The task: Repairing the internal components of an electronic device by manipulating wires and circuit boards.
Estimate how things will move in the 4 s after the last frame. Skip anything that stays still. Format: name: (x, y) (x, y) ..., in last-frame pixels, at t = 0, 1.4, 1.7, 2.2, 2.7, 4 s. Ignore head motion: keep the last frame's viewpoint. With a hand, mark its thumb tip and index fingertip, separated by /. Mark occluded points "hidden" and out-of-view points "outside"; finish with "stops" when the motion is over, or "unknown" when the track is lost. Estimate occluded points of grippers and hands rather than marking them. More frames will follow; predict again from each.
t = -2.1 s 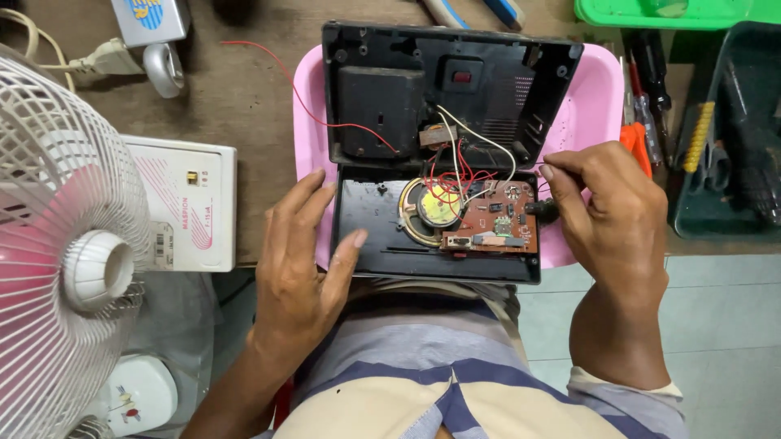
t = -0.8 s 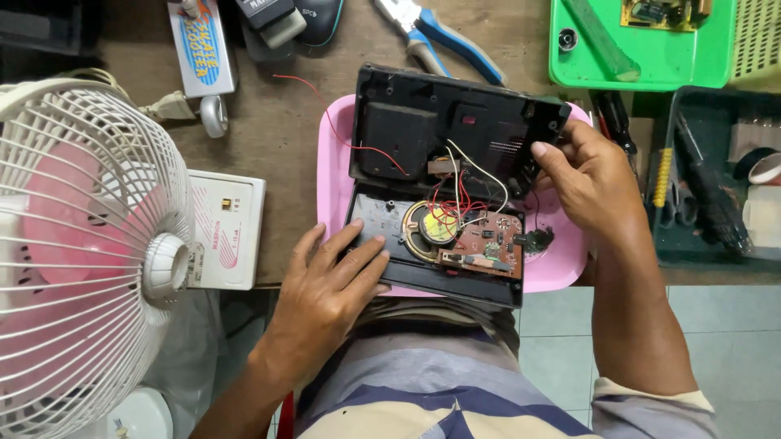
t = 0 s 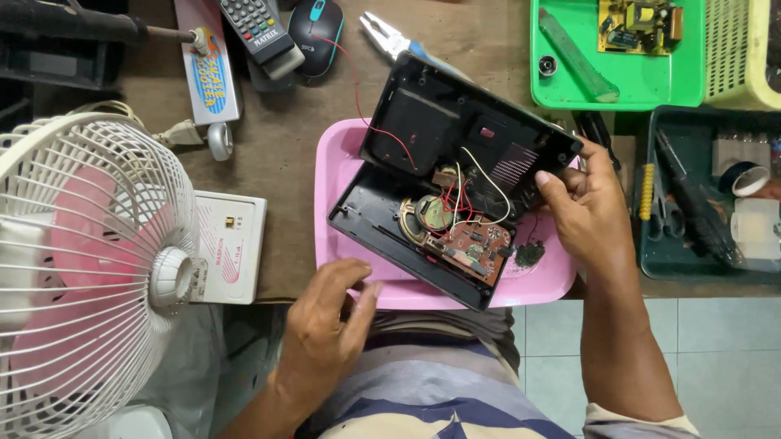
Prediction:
black radio front half with speaker and circuit board: (422, 234) (403, 193) (395, 174) (384, 165) (379, 170) (390, 177)
black radio back cover: (466, 137) (528, 124) (523, 130) (502, 145) (490, 156) (498, 168)
left hand: (376, 287)/(367, 273) (368, 193)/(376, 180) (353, 161)/(360, 138) (335, 152)/(327, 113) (333, 152)/(328, 117) (333, 202)/(331, 171)
right hand: (543, 174)/(561, 140) (570, 205)/(614, 171) (553, 221)/(602, 187) (527, 233)/(566, 209) (518, 234)/(540, 207) (608, 141)/(617, 133)

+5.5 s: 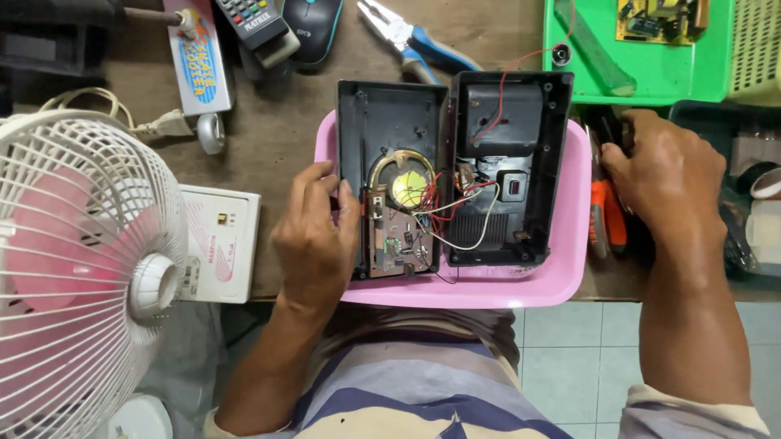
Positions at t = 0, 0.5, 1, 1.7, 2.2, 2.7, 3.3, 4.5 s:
black-handled screwdriver: (614, 132) (606, 138) (658, 149) (653, 220) (461, 275) (444, 273) (448, 268) (434, 257)
left hand: (342, 184)/(335, 182) (343, 188)/(330, 155) (366, 199)/(351, 155) (383, 228)/(368, 169) (386, 232)/(372, 165) (389, 235)/(371, 163) (386, 233)/(368, 163) (379, 230)/(365, 159)
right hand: (609, 148)/(626, 126) (611, 156)/(623, 113) (654, 163)/(671, 135) (698, 238)/(695, 197) (476, 279)/(554, 269) (461, 277)/(528, 275) (469, 296)/(522, 245) (459, 292)/(482, 247)

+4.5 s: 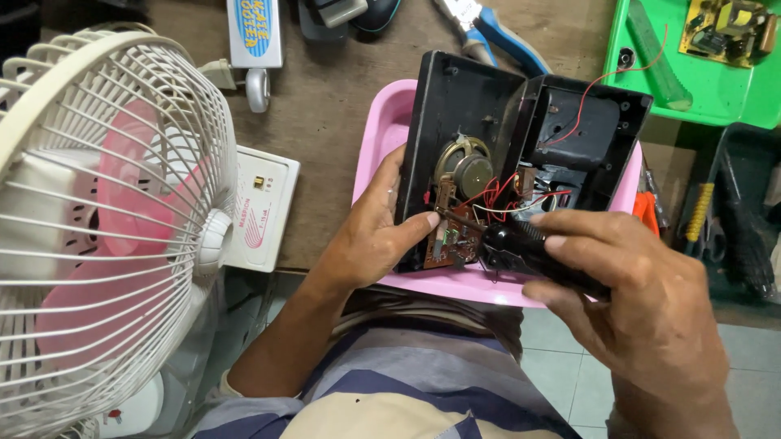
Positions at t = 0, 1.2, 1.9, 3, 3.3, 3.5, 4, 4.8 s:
black-handled screwdriver: (527, 249) (521, 247) (520, 249) (508, 245) (507, 249) (534, 264) (552, 304) (570, 306)
left hand: (437, 215)/(430, 139) (435, 213)/(431, 145) (434, 213)/(428, 145) (431, 214)/(424, 145) (432, 213)/(423, 145) (430, 211)/(415, 135) (423, 214)/(406, 148) (419, 207)/(416, 206)
right hand: (526, 287)/(564, 245) (591, 311)/(539, 259) (583, 293)/(532, 267) (530, 285)/(532, 241) (531, 290)/(505, 272) (578, 321)/(541, 276) (566, 336)/(574, 305) (564, 332)/(615, 307)

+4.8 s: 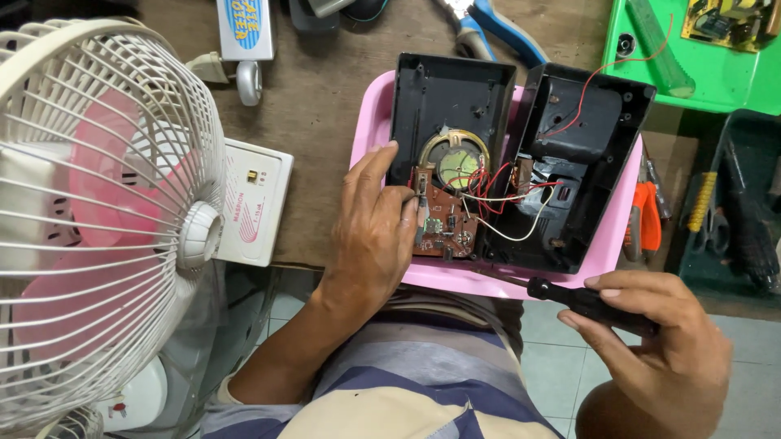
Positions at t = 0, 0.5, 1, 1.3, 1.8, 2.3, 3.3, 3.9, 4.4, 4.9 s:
black-handled screwdriver: (567, 298) (572, 267) (546, 244) (551, 243) (550, 239) (534, 235) (462, 232) (441, 229) (439, 207) (462, 215)
left hand: (412, 198)/(410, 197) (410, 202)/(413, 192) (431, 215)/(428, 198) (432, 221)/(430, 209) (418, 228)/(416, 205) (412, 230)/(419, 205) (414, 225)/(405, 197) (411, 213)/(402, 183) (395, 190)/(387, 159) (391, 183)/(388, 154)
right hand: (562, 324)/(613, 298) (573, 290)/(661, 265) (552, 266)/(615, 233) (553, 264)/(621, 230) (549, 256)/(620, 223) (531, 255)/(595, 212) (464, 256)/(482, 224) (443, 243)/(426, 214) (452, 238)/(428, 215) (483, 236)/(478, 200)

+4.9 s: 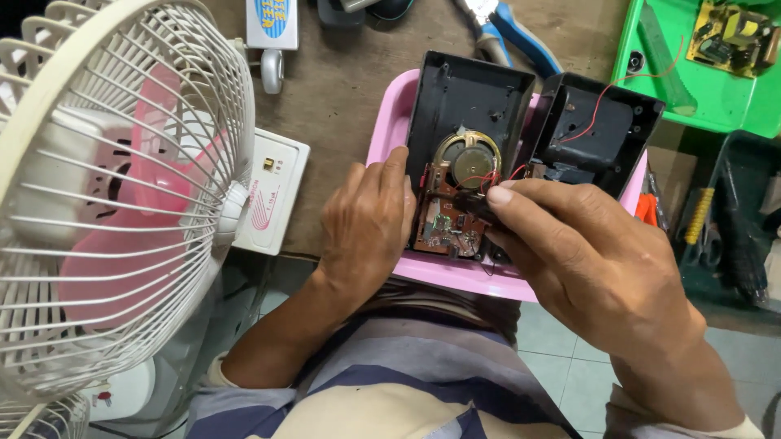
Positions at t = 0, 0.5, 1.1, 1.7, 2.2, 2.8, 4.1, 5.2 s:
black radio front half with speaker and circuit board: (467, 159) (460, 155) (431, 153) (425, 153) (427, 155) (426, 154) (434, 155) (435, 154)
black-handled screwdriver: (481, 209) (486, 206) (490, 210) (475, 218) (454, 219) (447, 211) (473, 230) (472, 221)
left hand: (402, 179)/(402, 151) (387, 169)/(397, 156) (380, 186)/(381, 158) (374, 192)/(383, 167) (389, 185)/(361, 127) (386, 182)/(362, 126) (411, 212)/(407, 201) (409, 210)/(414, 199)
right hand: (499, 231)/(499, 195) (497, 227)/(502, 186) (502, 234)/(516, 193) (491, 245)/(498, 202) (465, 235)/(470, 202) (474, 246)/(461, 209) (486, 265)/(465, 242) (497, 245)/(486, 228)

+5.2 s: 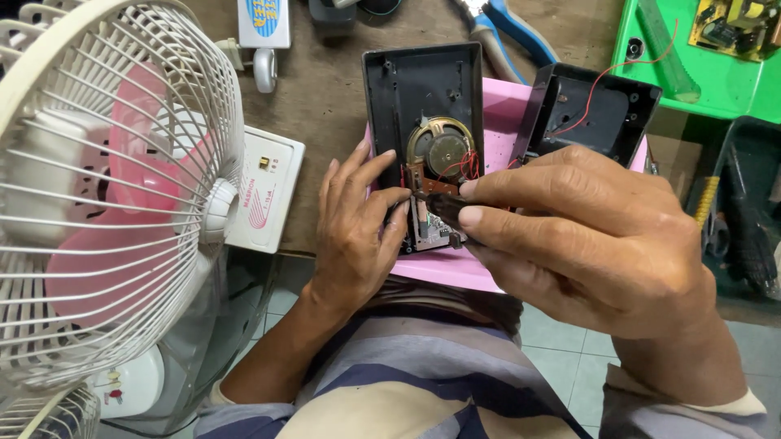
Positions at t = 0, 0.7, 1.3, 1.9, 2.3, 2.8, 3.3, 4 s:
black-handled screwdriver: (454, 212) (467, 224) (448, 221) (465, 229) (470, 230) (470, 233) (461, 226) (456, 224)
right hand: (479, 236)/(469, 219) (464, 275)/(477, 245) (499, 277)/(479, 251) (465, 273)/(466, 242) (481, 274)/(472, 251) (463, 286)/(466, 251) (510, 269)/(474, 252) (489, 265)/(463, 244)

